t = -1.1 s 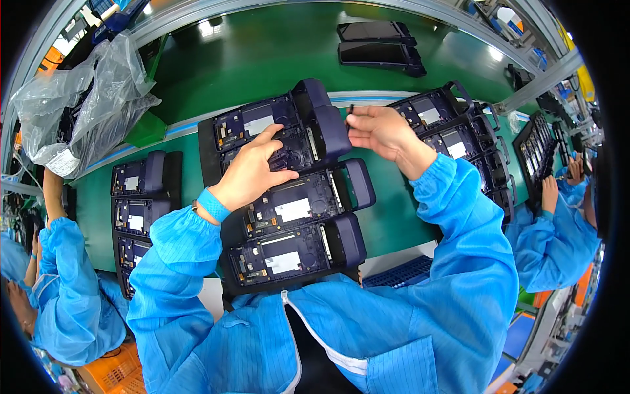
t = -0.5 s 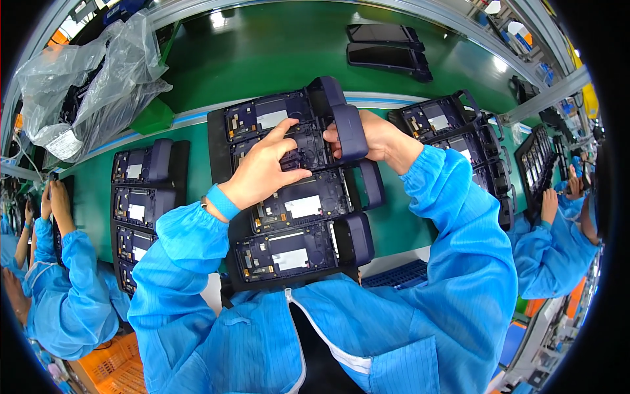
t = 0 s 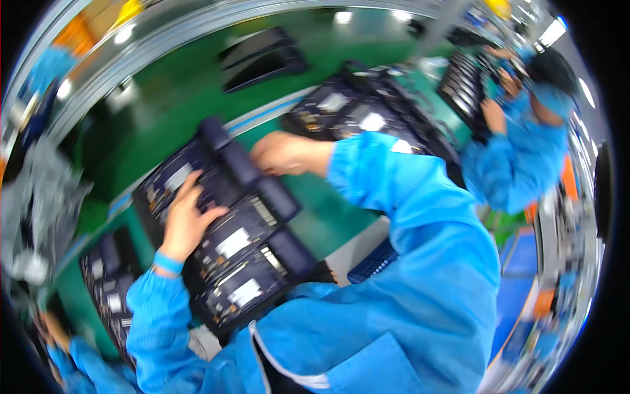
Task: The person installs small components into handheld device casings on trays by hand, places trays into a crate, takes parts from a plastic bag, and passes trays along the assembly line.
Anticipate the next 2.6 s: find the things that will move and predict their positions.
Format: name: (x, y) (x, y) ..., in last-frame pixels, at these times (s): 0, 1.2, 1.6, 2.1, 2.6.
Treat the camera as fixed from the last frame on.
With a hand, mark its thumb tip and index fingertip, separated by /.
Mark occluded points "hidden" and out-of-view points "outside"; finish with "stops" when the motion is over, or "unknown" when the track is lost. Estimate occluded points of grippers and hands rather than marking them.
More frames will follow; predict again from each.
small dark plastic strip: hidden (196, 168) (241, 170) (273, 172) (291, 145)
bunch of dark plastic strips: hidden (157, 190) (168, 232) (245, 238) (245, 242)
left hand: (220, 213)/(205, 193) (193, 177)/(187, 174) (201, 235)/(189, 218) (258, 256)/(237, 239) (259, 255)/(239, 245)
right hand: (261, 169)/(252, 170) (199, 161)/(203, 162) (238, 172)/(243, 173) (268, 161)/(268, 169) (289, 140)/(287, 142)

